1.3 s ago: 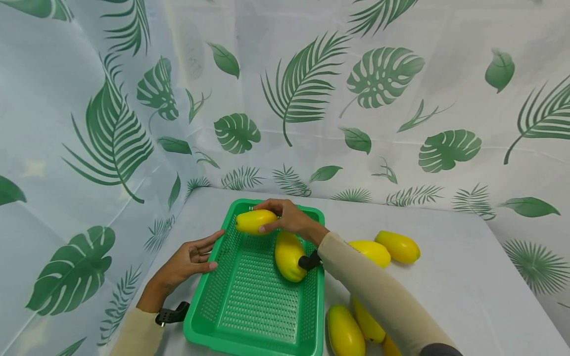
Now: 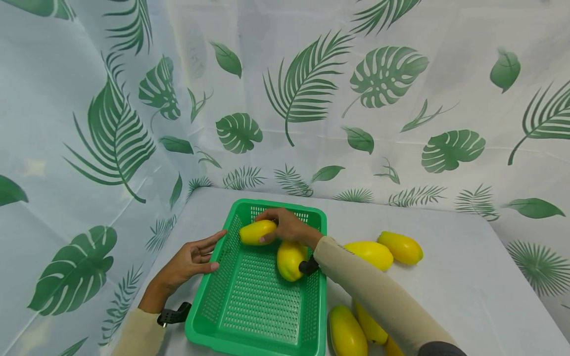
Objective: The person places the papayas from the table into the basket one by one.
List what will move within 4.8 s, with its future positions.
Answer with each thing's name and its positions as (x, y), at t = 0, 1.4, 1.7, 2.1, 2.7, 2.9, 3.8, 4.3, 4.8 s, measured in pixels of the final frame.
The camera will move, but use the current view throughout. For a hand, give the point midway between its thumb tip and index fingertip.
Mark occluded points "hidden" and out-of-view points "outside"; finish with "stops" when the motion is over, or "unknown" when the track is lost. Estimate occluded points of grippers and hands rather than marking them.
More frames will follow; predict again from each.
small yellow papaya: (258, 232) (264, 243) stops
right hand: (267, 229) (273, 226) (281, 220) (297, 210) (335, 212) (346, 220) (366, 245) (365, 250) (363, 250)

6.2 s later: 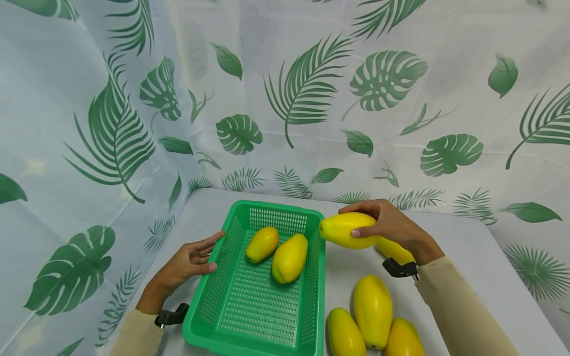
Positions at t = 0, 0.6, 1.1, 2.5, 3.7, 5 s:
long yellow papaya: (350, 229) (324, 228) (306, 230) (256, 252) (244, 271) (245, 283)
right hand: (356, 223) (330, 220) (312, 223) (261, 245) (246, 265) (247, 279)

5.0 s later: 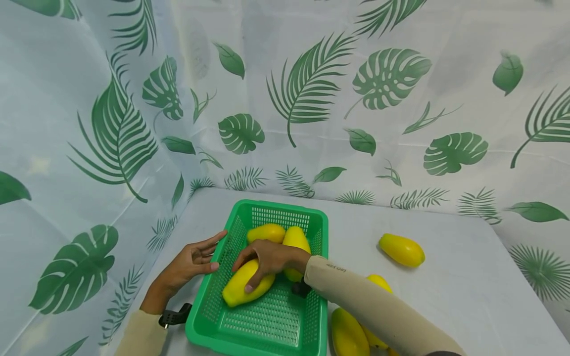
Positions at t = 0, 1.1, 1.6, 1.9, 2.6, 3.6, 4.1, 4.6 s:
right hand: (249, 279) (268, 251) (288, 236) (304, 225) (342, 212) (391, 216) (401, 223) (408, 234)

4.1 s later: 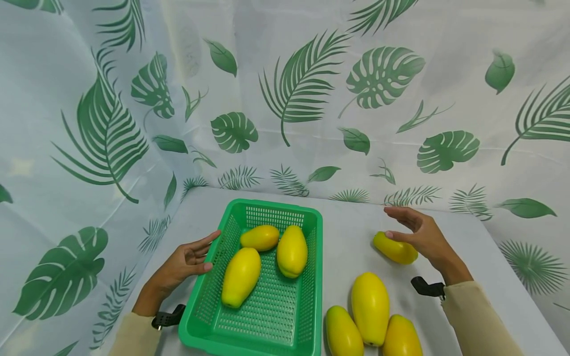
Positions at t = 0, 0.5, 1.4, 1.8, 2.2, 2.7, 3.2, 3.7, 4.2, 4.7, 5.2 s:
medium yellow papaya: (395, 248) (395, 248) (393, 247) (390, 248) (387, 243) (377, 234) (363, 227) (343, 228) (320, 233) (301, 241) (289, 250)
right hand: (395, 221) (402, 232) (395, 241) (392, 242) (389, 237) (380, 230) (366, 225) (345, 226) (321, 232) (303, 242) (292, 251)

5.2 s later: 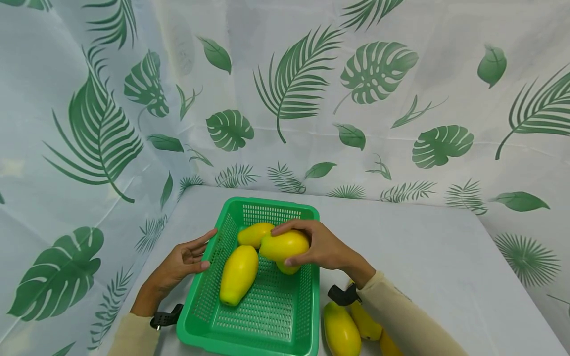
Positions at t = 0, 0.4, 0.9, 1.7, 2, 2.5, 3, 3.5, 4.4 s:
medium yellow papaya: (285, 246) (279, 255) (273, 265) (271, 274) (269, 277) (266, 286) (270, 289) stops
right hand: (289, 248) (283, 257) (278, 267) (278, 277) (276, 282) (273, 292) (275, 296) (277, 281) (314, 255)

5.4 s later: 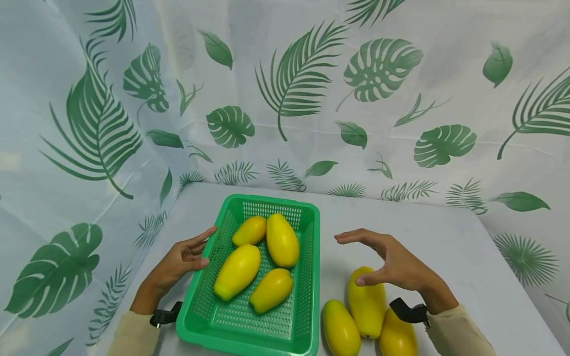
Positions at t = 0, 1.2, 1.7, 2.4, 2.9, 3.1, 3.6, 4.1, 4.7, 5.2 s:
large yellow papaya: (367, 302) (367, 302) (371, 302) (371, 305) (370, 303) (371, 298) (375, 285) (369, 269) (345, 258) (325, 251)
right hand: (356, 257) (369, 279) (373, 286) (376, 289) (378, 287) (381, 283) (386, 270) (382, 255) (359, 242) (338, 234)

